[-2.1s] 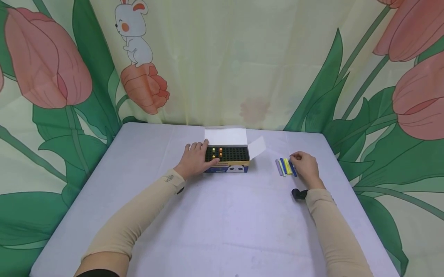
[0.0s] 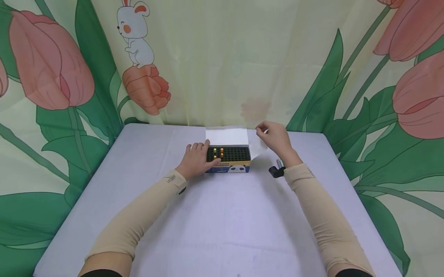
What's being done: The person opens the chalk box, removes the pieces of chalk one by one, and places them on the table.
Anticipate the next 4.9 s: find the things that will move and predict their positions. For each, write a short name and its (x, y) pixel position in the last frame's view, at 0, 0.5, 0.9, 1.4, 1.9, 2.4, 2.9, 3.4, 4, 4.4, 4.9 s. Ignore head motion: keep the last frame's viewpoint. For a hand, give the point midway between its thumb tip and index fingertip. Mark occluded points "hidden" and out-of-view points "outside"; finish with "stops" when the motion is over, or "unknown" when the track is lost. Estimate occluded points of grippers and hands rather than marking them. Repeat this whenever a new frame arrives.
right hand: (260, 129) (248, 134) (240, 140) (229, 147) (225, 154) (224, 157) (224, 157) (224, 155) (223, 151) (224, 150) (225, 146)

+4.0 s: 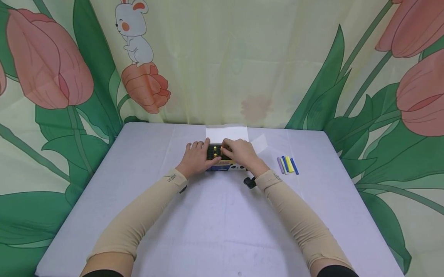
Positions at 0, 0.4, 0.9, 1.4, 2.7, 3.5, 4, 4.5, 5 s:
orange chalk stick: (223, 151) (223, 151) (223, 150) (225, 144) hidden hidden hidden hidden (298, 166)
right hand: (224, 149) (224, 148) (225, 144) (230, 136) (257, 131) (275, 136) (291, 144) (299, 153) (298, 158)

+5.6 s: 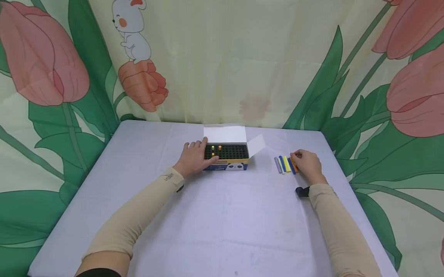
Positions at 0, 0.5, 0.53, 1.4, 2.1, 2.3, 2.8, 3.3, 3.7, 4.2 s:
right hand: (297, 156) (291, 146) (290, 145) (251, 126) (228, 131) (224, 136) (220, 147) (220, 149) (220, 148) (221, 144)

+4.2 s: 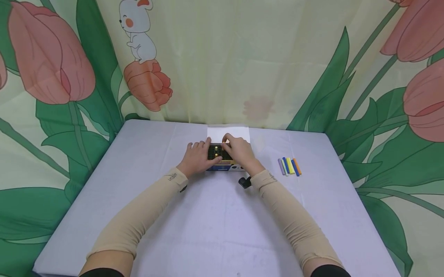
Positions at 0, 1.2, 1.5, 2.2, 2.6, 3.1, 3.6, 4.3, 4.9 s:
orange chalk stick: (224, 147) (228, 143) (236, 144) (253, 145) (263, 145) (273, 146) (285, 154) (299, 163) (300, 166)
right hand: (224, 145) (230, 134) (233, 132) (248, 128) (259, 129) (272, 134) (283, 142) (299, 153) (301, 158)

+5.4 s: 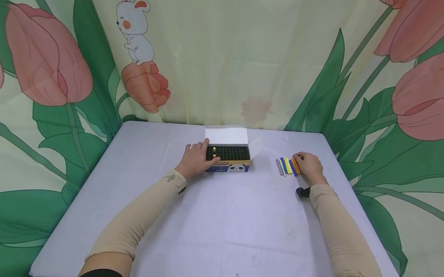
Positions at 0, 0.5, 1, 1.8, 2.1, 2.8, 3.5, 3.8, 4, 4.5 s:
right hand: (299, 157) (297, 151) (287, 141) (257, 123) (244, 128) (218, 146) stops

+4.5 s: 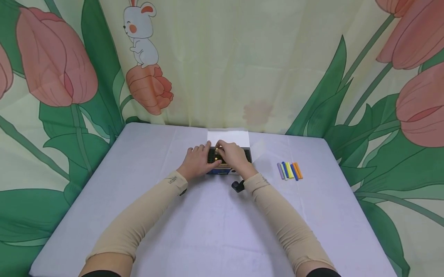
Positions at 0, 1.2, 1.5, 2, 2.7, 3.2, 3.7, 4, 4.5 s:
yellow chalk stick: (218, 149) (221, 143) (226, 143) (237, 144) (259, 146) (269, 150) (273, 158) (275, 163) (278, 170)
right hand: (218, 150) (224, 136) (229, 134) (236, 134) (258, 134) (272, 139) (278, 150) (279, 158) (278, 162)

